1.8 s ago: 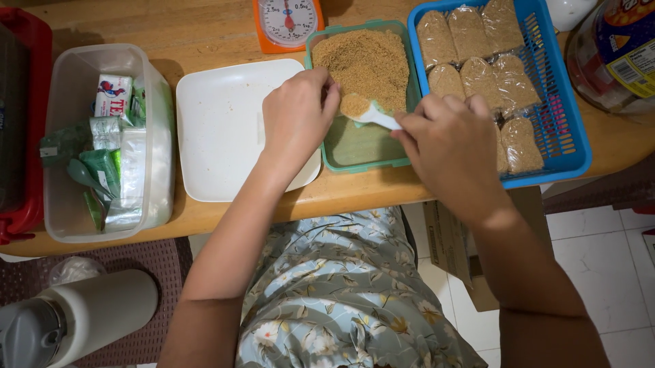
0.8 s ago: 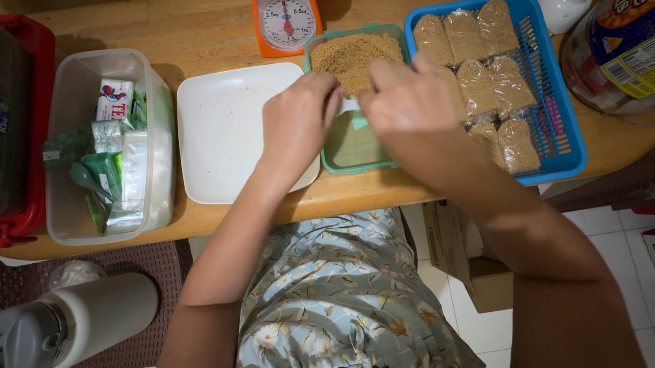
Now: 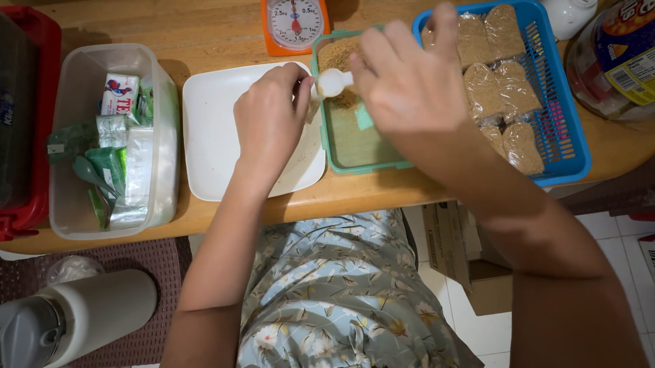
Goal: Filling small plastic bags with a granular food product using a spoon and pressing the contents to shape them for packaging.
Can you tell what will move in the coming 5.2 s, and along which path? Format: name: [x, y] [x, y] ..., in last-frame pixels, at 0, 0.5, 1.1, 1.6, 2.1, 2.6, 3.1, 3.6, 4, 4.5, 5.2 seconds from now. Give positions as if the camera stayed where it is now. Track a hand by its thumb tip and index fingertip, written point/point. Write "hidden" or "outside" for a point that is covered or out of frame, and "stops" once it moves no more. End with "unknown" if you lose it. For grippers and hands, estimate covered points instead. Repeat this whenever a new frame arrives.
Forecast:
white plastic spoon: [341, 81] [379, 126] [352, 94] [376, 99] [371, 105] [355, 101] [327, 88] [402, 125] [377, 98] [372, 102] [380, 101]
small clear plastic bag: [313, 102] [329, 99] [330, 97] [335, 98] [336, 98] [340, 104] [313, 102] [324, 99] [323, 100] [323, 99] [334, 95]
left hand: [305, 80]/[302, 90] [321, 82]/[312, 94] [328, 86]/[324, 93] [330, 87]/[330, 93] [329, 92]/[331, 91] [340, 92]/[334, 97] [303, 84]/[304, 92] [317, 88]/[316, 94] [315, 88]/[316, 93] [315, 87]/[316, 91] [325, 86]/[328, 90]
right hand: [361, 58]/[364, 62] [401, 131]/[401, 136] [363, 111]/[370, 103] [387, 121]/[394, 109] [395, 125]/[396, 114] [378, 96]/[379, 105] [338, 61]/[348, 73] [427, 125]/[430, 134] [395, 109]/[398, 106] [383, 120]/[390, 109] [399, 118]/[402, 108]

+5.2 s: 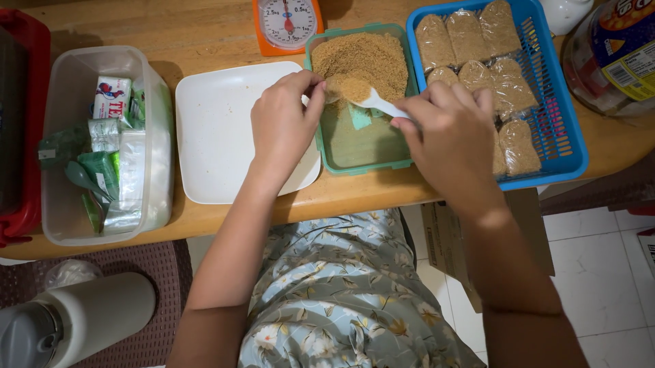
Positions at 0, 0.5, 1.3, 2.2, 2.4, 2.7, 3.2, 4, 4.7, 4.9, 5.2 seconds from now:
white plastic spoon: [375, 101] [358, 103] [338, 67] [344, 98] [354, 91] [357, 92] [362, 97] [364, 102] [317, 92] [305, 86] [335, 79]
small clear plastic bag: [329, 95] [334, 103] [308, 104] [308, 104] [311, 103] [311, 101] [316, 103] [325, 100] [312, 108] [300, 106] [303, 110]
left hand: [319, 86]/[323, 90] [333, 94]/[331, 96] [293, 84]/[294, 94] [293, 85]/[296, 94] [298, 86]/[300, 95] [298, 89]/[301, 94] [305, 89]/[307, 95] [317, 91]/[322, 91] [305, 87]/[308, 89] [283, 83]/[287, 89] [288, 84]/[292, 90]
right hand: [394, 118]/[398, 108] [374, 111]/[384, 110] [368, 62]/[378, 63] [363, 107]/[367, 109] [377, 105]/[372, 90] [371, 102]/[377, 96] [375, 117]/[380, 107] [391, 123]/[390, 112] [328, 83]/[325, 77] [319, 68]/[318, 64] [379, 85]/[373, 78]

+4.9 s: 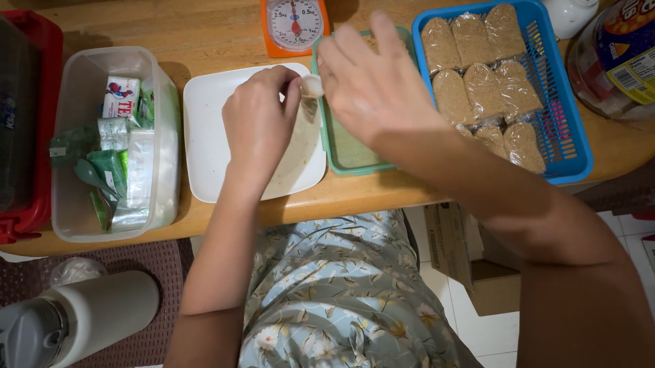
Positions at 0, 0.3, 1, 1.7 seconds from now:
white plastic spoon: [314, 86] [344, 79] [387, 105] [383, 101]
left hand: [292, 83]/[295, 89] [297, 84]/[300, 90] [306, 87]/[307, 94] [309, 90]/[309, 100]
right hand: [328, 68]/[328, 64] [387, 86]/[382, 78] [410, 117]/[408, 129] [399, 122]/[403, 125]

